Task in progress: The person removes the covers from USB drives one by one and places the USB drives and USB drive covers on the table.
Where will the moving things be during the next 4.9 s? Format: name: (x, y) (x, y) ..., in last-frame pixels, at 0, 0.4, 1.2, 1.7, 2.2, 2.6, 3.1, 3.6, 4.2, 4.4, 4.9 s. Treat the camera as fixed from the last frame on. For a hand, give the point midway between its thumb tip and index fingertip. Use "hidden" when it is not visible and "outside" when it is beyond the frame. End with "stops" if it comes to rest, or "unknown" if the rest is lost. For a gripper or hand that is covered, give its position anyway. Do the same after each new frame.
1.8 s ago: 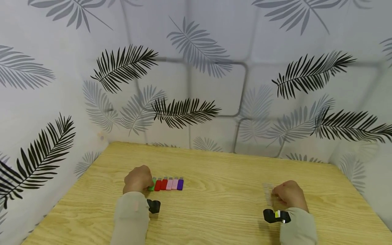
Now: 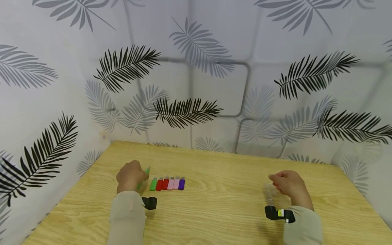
green USB drive: (148, 171) (154, 163) (192, 173) (210, 178) (207, 175) stops
clear plastic USB cover: (269, 177) (262, 167) (223, 177) (216, 178) hidden hidden hidden hidden hidden hidden hidden
left hand: (150, 173) (156, 166) (190, 172) (205, 176) (211, 177) stops
right hand: (266, 173) (258, 163) (222, 173) (212, 179) (213, 172) stops

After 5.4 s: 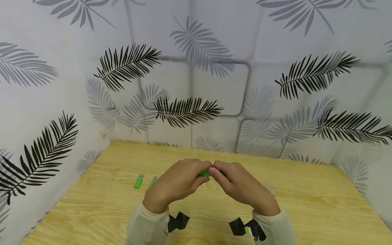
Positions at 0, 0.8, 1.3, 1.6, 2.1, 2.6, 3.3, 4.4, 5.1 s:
right hand: (213, 172) (212, 172) (212, 171) (212, 172) (212, 172) (211, 172) (213, 173) (213, 173) (211, 163)

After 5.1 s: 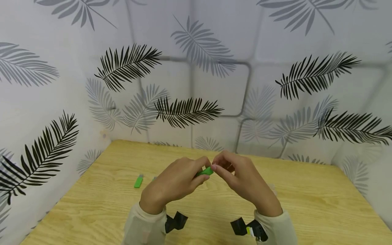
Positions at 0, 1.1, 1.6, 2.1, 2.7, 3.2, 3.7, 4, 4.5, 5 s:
green USB drive: (206, 172) (190, 164) (177, 160) (164, 163) (149, 176) (147, 182) stops
clear plastic USB cover: (214, 167) (245, 163) (257, 165) (267, 172) (269, 182) (274, 190) (278, 197) (277, 199) hidden hidden
left hand: (210, 170) (191, 166) (181, 161) (169, 161) (153, 173) (150, 177) stops
right hand: (212, 163) (242, 162) (252, 163) (262, 168) (265, 177) (269, 187) (277, 192) stops

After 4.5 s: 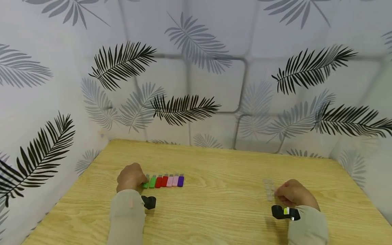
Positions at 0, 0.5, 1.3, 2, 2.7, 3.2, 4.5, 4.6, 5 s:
green USB drive: hidden hidden (137, 181) (138, 179) (156, 170) (167, 166) (200, 175) (202, 176) (206, 180)
clear plastic USB cover: hidden hidden (277, 179) (269, 176) (247, 173) (235, 173) (215, 175) stops
left hand: (150, 177) (149, 177) (142, 175) (142, 176) (157, 169) (167, 166) (197, 173) (199, 175) (205, 178)
right hand: (273, 189) (272, 188) (271, 179) (264, 176) (245, 173) (232, 171) (212, 172) (212, 174) (213, 177)

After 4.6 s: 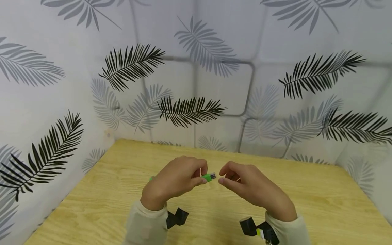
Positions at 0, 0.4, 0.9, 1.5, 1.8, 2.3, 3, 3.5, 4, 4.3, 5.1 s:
left hand: (205, 176) (210, 179) (212, 180) (217, 182) (215, 181) (217, 178) stops

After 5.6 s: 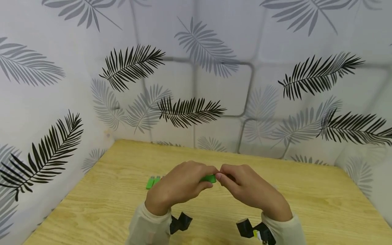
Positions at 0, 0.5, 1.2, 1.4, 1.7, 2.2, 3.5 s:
green USB drive: (209, 178) (208, 178) (207, 175) (203, 173) (198, 170) (161, 156) (143, 182)
clear plastic USB cover: hidden hidden (222, 169) (228, 173) (235, 168) (273, 166) (276, 194)
left hand: (216, 178) (215, 178) (212, 175) (210, 173) (204, 169) (170, 155) (150, 175)
right hand: (218, 176) (217, 176) (221, 172) (226, 171) (234, 166) (267, 163) (272, 188)

